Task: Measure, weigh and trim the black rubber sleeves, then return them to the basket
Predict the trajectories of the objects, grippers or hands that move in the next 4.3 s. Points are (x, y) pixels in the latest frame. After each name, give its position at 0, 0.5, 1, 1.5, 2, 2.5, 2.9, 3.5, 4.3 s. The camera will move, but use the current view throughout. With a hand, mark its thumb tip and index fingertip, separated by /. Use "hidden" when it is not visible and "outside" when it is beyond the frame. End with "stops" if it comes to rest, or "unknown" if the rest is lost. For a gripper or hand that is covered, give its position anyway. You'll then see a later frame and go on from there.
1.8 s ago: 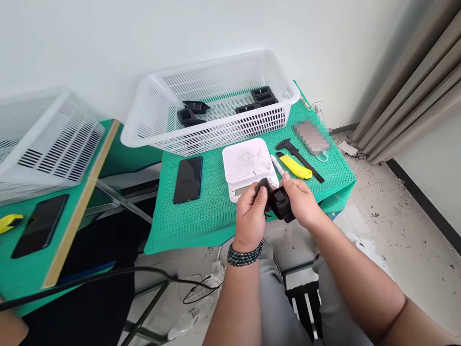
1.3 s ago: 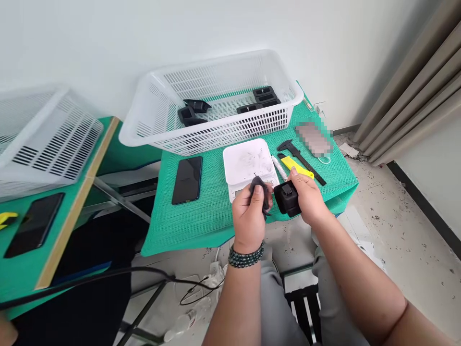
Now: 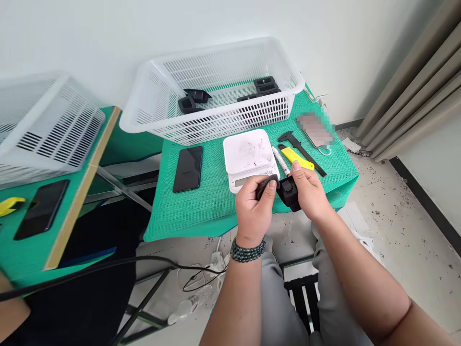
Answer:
black rubber sleeve: (289, 193) (281, 194) (277, 200) (278, 205) (290, 211) (278, 187) (289, 173) (274, 189) (274, 173)
dark sandpaper scrap: (265, 186) (260, 191) (257, 195) (259, 196) (269, 197) (250, 186) (267, 194) (248, 187) (254, 187)
left hand: (276, 179)/(275, 182) (274, 185)/(279, 182) (272, 190)/(277, 191) (279, 191)/(279, 196) (289, 194)/(287, 200) (263, 175)/(258, 185) (282, 186)/(277, 194) (253, 174)/(256, 185) (266, 178)/(269, 176)
right hand: (290, 158)/(296, 185) (276, 163)/(286, 189) (266, 172)/(277, 197) (264, 181)/(271, 200) (270, 180)/(276, 200) (294, 172)/(281, 165) (299, 159)/(288, 162) (275, 168)/(273, 174) (278, 156)/(278, 160)

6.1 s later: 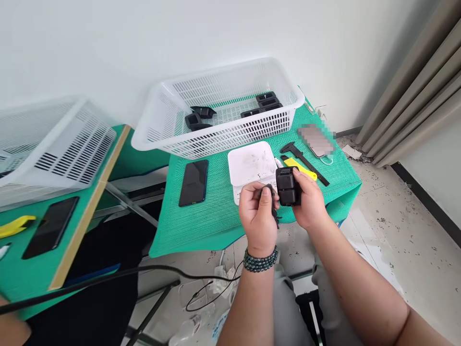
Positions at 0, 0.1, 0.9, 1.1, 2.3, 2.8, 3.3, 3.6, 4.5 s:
black rubber sleeve: (287, 186) (288, 187) (290, 192) (288, 191) (285, 186) (289, 186) (288, 181) (286, 178) (275, 169)
dark sandpaper scrap: (272, 203) (274, 204) (270, 201) (268, 200) (268, 199) (275, 207) (276, 199) (276, 196) (260, 182)
left hand: (269, 187)/(266, 189) (274, 188)/(270, 191) (284, 192)/(274, 197) (280, 192)/(272, 196) (278, 185)/(268, 193) (277, 184)/(267, 191) (280, 180)/(272, 186) (281, 174)/(272, 182) (271, 173)/(264, 183)
right hand: (291, 168)/(290, 176) (291, 169)/(291, 177) (292, 176)/(292, 188) (291, 175)/(291, 186) (289, 168)/(288, 176) (293, 168)/(291, 174) (291, 164)/(290, 172) (289, 161)/(289, 170) (275, 155)/(275, 171)

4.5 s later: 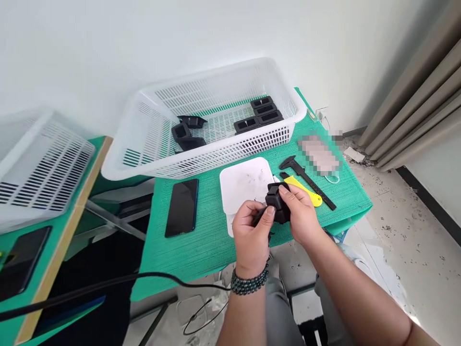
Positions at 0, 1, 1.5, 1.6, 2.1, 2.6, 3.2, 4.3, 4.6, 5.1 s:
black rubber sleeve: (278, 202) (274, 209) (288, 225) (298, 219) (306, 233) (302, 273) (294, 246) (341, 240) (324, 223) (325, 247)
dark sandpaper scrap: (260, 216) (251, 224) (253, 243) (253, 246) (274, 312) (279, 283) (276, 260) (254, 247) (277, 281) (287, 295)
left hand: (274, 206)/(265, 214) (268, 216)/(261, 226) (269, 231)/(266, 243) (261, 239)/(263, 250) (290, 297)/(287, 302) (309, 272)/(284, 289) (303, 249)/(284, 263) (272, 229)/(254, 265) (284, 293)/(275, 282) (289, 303)/(290, 301)
right hand: (278, 186)/(278, 202) (273, 197)/(270, 209) (292, 202)/(289, 208) (304, 197)/(301, 199) (316, 212)/(309, 211) (312, 252)/(303, 253) (296, 224)/(301, 234) (357, 213)/(339, 220) (332, 195)/(324, 210) (327, 213)/(321, 227)

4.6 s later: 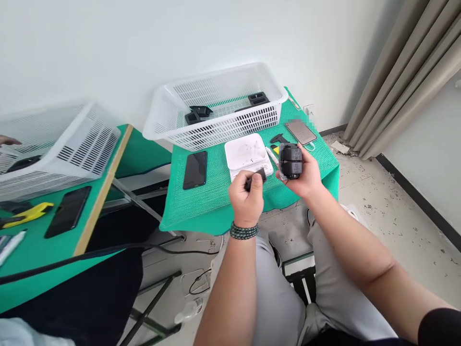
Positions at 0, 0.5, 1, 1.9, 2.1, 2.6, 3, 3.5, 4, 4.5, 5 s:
black rubber sleeve: (290, 161) (289, 171) (285, 170) (285, 168) (285, 168) (283, 168) (283, 169) (282, 171) (281, 172) (282, 168) (282, 164)
dark sandpaper scrap: (256, 179) (261, 185) (268, 190) (276, 186) (274, 184) (268, 182) (277, 188) (276, 189) (277, 186) (267, 181) (268, 191)
left hand: (258, 175)/(257, 189) (261, 184)/(265, 194) (274, 179)/(278, 177) (270, 176)/(278, 177) (270, 175)/(277, 174) (274, 175)/(279, 175) (276, 175)/(281, 175) (277, 175)/(283, 175) (277, 176)/(283, 177) (255, 171)/(254, 171) (257, 174)/(255, 175)
right hand: (295, 143)/(289, 150) (289, 148)/(286, 158) (286, 149)/(284, 156) (287, 151)/(286, 156) (287, 151)/(286, 157) (282, 151)/(283, 161) (281, 153)/(291, 170) (280, 159)/(295, 170) (277, 160)/(289, 173) (277, 156)/(284, 167) (287, 148)/(283, 152)

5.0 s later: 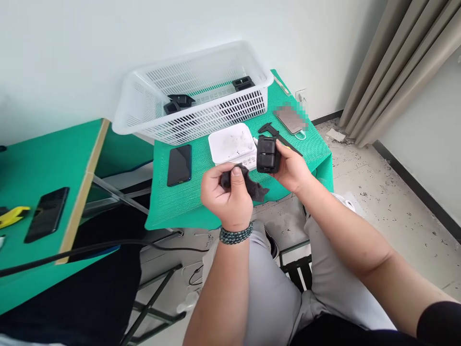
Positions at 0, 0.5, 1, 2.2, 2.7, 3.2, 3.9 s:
black rubber sleeve: (268, 155) (256, 174) (253, 169) (257, 170) (255, 183) (256, 188) (260, 182)
dark sandpaper scrap: (250, 185) (245, 187) (258, 196) (234, 188) (227, 186) (249, 201) (258, 197)
left hand: (235, 167)/(234, 168) (247, 170)/(247, 173) (267, 182)/(270, 183) (240, 178)/(241, 179) (230, 174)/(228, 177) (248, 183)/(246, 186) (255, 180)/(253, 184)
right hand: (272, 137)/(268, 142) (256, 148)/(256, 164) (253, 158)/(254, 163) (255, 152)/(255, 159) (245, 165)/(248, 171) (241, 171)/(249, 173) (249, 166)/(254, 169)

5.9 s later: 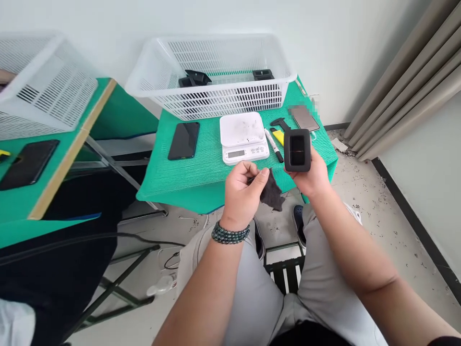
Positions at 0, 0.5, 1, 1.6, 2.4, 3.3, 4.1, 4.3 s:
black rubber sleeve: (297, 150) (274, 170) (275, 168) (279, 167) (270, 172) (261, 180) (278, 180) (278, 176)
dark sandpaper scrap: (270, 191) (283, 202) (280, 193) (282, 195) (257, 187) (249, 198) hidden hidden
left hand: (271, 171)/(256, 181) (273, 185)/(271, 181) (274, 180)/(278, 173) (286, 194)/(285, 187) (248, 175)/(232, 172) (245, 176)/(234, 174) (261, 187)/(275, 177) (259, 184)/(271, 175)
right hand: (304, 137)/(293, 143) (277, 150)/(266, 154) (279, 153)/(274, 160) (287, 150)/(275, 154) (272, 158)/(266, 157) (258, 174)/(252, 168) (269, 159)/(272, 170) (270, 157)/(272, 165)

